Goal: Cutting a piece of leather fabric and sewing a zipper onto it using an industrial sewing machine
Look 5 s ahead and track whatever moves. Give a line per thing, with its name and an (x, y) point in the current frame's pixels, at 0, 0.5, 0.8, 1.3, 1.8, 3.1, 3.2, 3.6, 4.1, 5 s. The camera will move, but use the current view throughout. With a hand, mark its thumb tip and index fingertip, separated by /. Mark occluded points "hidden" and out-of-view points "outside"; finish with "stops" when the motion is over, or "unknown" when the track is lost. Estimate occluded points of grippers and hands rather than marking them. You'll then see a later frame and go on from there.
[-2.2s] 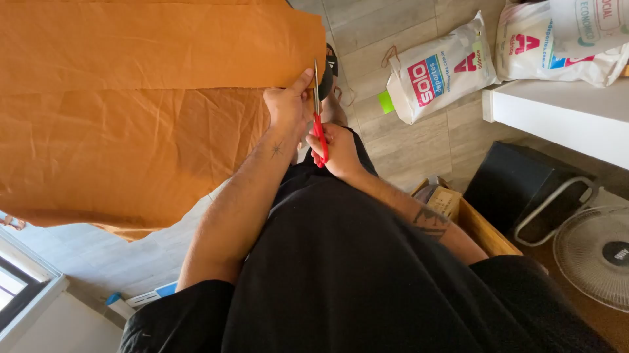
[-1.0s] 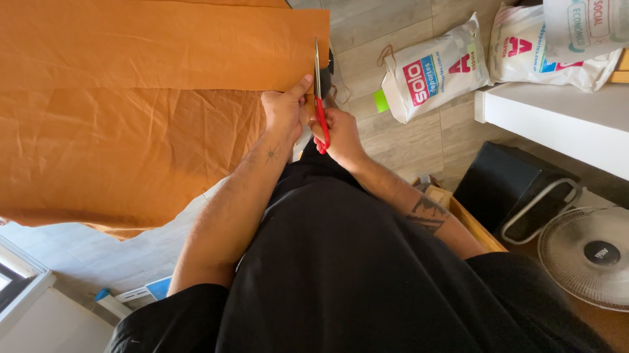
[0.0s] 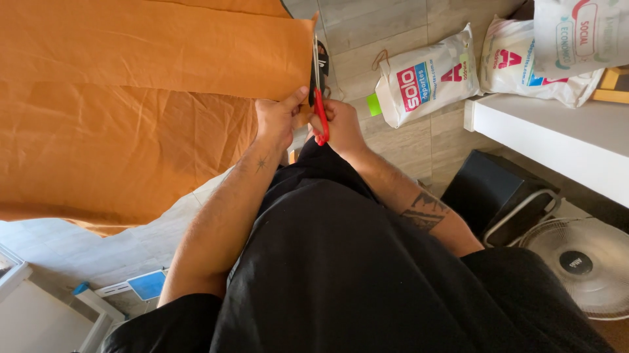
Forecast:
red-handled scissors: (317, 92) (319, 75) (322, 74) (329, 79) (343, 69) (314, 39) (313, 41) (322, 15) (322, 15) (392, 42)
long orange fabric strip: (172, 47) (174, 51) (176, 51) (178, 50) (164, 42) (210, 67) (230, 72) (238, 67) (238, 66) (270, 62)
left hand: (308, 83)/(297, 97) (308, 88)/(296, 92) (306, 91)/(294, 92) (306, 93)/(294, 95) (302, 121)/(289, 112) (303, 106)/(296, 100) (308, 102)/(298, 100) (320, 91)/(308, 98) (327, 71)/(313, 76) (329, 44)/(318, 52)
right hand: (310, 118)/(309, 117) (314, 102)/(312, 95) (320, 102)/(317, 95) (324, 106)/(321, 100) (321, 89)/(321, 72) (316, 83)/(310, 54) (316, 85)/(310, 57) (327, 60)/(320, 32) (330, 59)/(318, 31) (409, 64)/(404, 58)

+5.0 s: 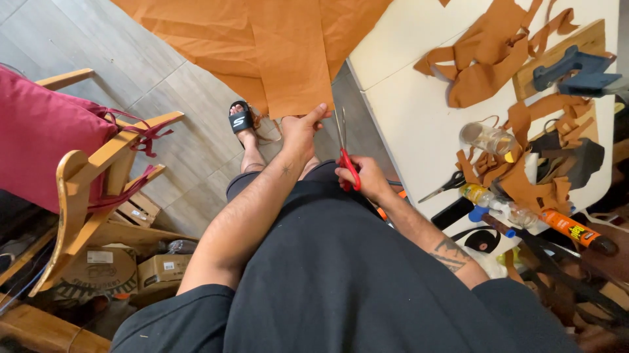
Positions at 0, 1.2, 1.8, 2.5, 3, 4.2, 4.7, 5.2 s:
red-handled scissors: (344, 152) (335, 137) (337, 138) (334, 118) (336, 120) (329, 97) (329, 99) (325, 75)
long orange fabric strip: (293, 57) (290, 63) (292, 64) (290, 65) stops
left hand: (325, 105)/(314, 99) (326, 104)/(314, 104) (315, 100)/(300, 98) (317, 102)/(298, 102) (316, 102)/(297, 101) (313, 106)/(293, 100) stops
right hand: (336, 172)/(336, 167) (326, 157)/(329, 156) (329, 160)/(331, 157) (327, 139)/(328, 140) (329, 144)/(331, 142) (321, 121)/(327, 128) (321, 123)/(328, 132) (315, 96)/(324, 106)

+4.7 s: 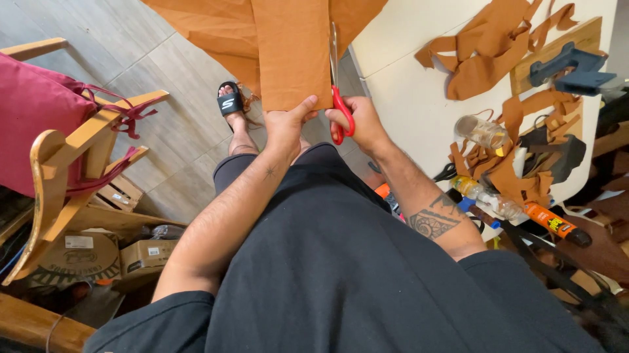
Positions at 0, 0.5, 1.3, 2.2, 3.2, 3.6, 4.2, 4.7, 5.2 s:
red-handled scissors: (334, 88) (332, 63) (335, 66) (335, 49) (329, 34) (326, 24) (331, 37) (339, 62) (346, 108)
long orange fabric strip: (293, 54) (292, 54) (291, 45) (292, 44) (289, 46) (289, 49) (286, 55) (284, 65) (292, 50)
left hand: (315, 95)/(293, 86) (317, 95)/(291, 85) (314, 95)/(287, 85) (314, 102)/(290, 88) (315, 117)/(298, 105) (316, 131)/(296, 115) (311, 136)/(293, 117) (316, 167)/(299, 148) (278, 69)/(288, 75)
right hand: (324, 113)/(331, 123) (320, 84)/(328, 95) (322, 90)/(330, 100) (322, 76)/(330, 84) (321, 61)/(331, 74) (316, 49)/(325, 64) (322, 65)/(329, 77) (309, 76)/(319, 83) (323, 137)/(329, 126)

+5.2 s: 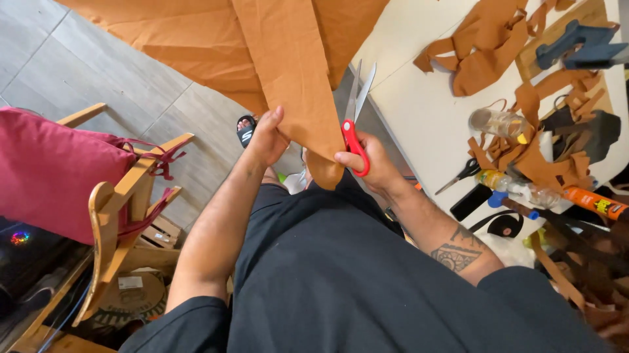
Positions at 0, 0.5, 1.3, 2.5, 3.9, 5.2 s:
red-handled scissors: (350, 125) (351, 153) (340, 129) (342, 141) (336, 140) (337, 137)
left hand: (283, 102)/(293, 105) (300, 105)/(266, 71) (311, 125)/(250, 78) (302, 135)/(251, 87) (292, 121)/(278, 86) (304, 142)/(290, 104)
right hand: (333, 154)/(337, 144) (344, 179)/(347, 168) (340, 150)/(340, 151) (340, 165)/(339, 162) (336, 165)/(334, 161) (334, 158)/(335, 158)

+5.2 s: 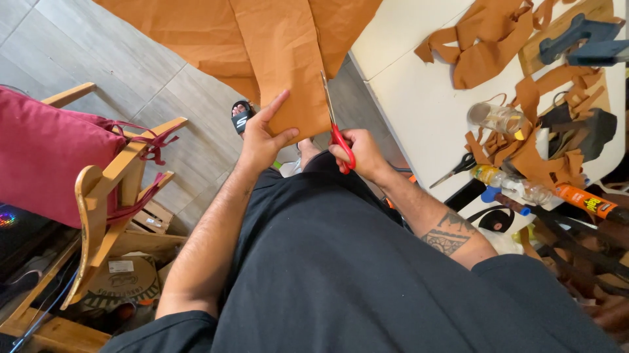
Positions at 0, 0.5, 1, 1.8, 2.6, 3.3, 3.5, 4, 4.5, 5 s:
red-handled scissors: (334, 126) (336, 132) (338, 139) (333, 141) (332, 135) (336, 144) (333, 142) (333, 142) (333, 146) (336, 150)
long orange fabric strip: (285, 69) (282, 56) (280, 45) (279, 60) (280, 66) (282, 67) (280, 72) (282, 80) (283, 83) (288, 64)
left hand: (301, 131)/(287, 90) (301, 134)/(282, 91) (293, 97)/(273, 51) (294, 115)/(262, 71) (297, 126)/(270, 83) (300, 134)/(273, 89) (299, 139)/(271, 94) (305, 153)/(281, 108) (301, 159)/(276, 111) (297, 119)/(280, 71)
right hand: (330, 149)/(331, 149) (332, 158)/(332, 155) (335, 161)/(336, 163) (335, 167)/(334, 163) (330, 160)/(330, 158) (334, 167)/(334, 166) (331, 164)/(331, 163) (329, 163)/(331, 164) (332, 170)/(332, 167) (336, 174)/(334, 170)

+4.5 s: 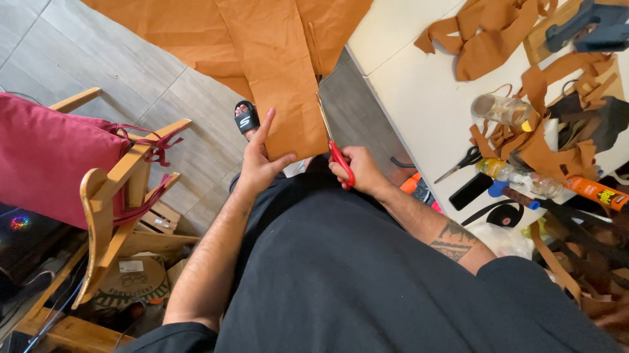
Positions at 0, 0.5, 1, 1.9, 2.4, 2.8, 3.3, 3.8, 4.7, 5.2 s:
red-handled scissors: (331, 142) (334, 147) (337, 148) (336, 137) (336, 141) (337, 136) (337, 139) (337, 141) (345, 138) (332, 126)
long orange fabric strip: (277, 80) (282, 61) (288, 72) (286, 73) (287, 72) (288, 76) (288, 74) (292, 67) (272, 55) (263, 71)
left hand: (298, 156)/(271, 108) (293, 116)/(275, 69) (297, 117)/(283, 78) (306, 128)/(276, 83) (305, 128)/(275, 82) (309, 138)/(284, 93) (308, 137)/(280, 90) (281, 91)/(259, 45) (295, 97)/(237, 34) (289, 113)/(236, 55)
right hand: (330, 167)/(331, 164) (335, 170)/(333, 167) (337, 172)/(335, 166) (335, 163)/(334, 157) (335, 166)/(334, 161) (333, 159)/(332, 155) (334, 163)/(334, 160) (337, 166)/(336, 159) (343, 165)/(343, 149) (334, 154)/(332, 139)

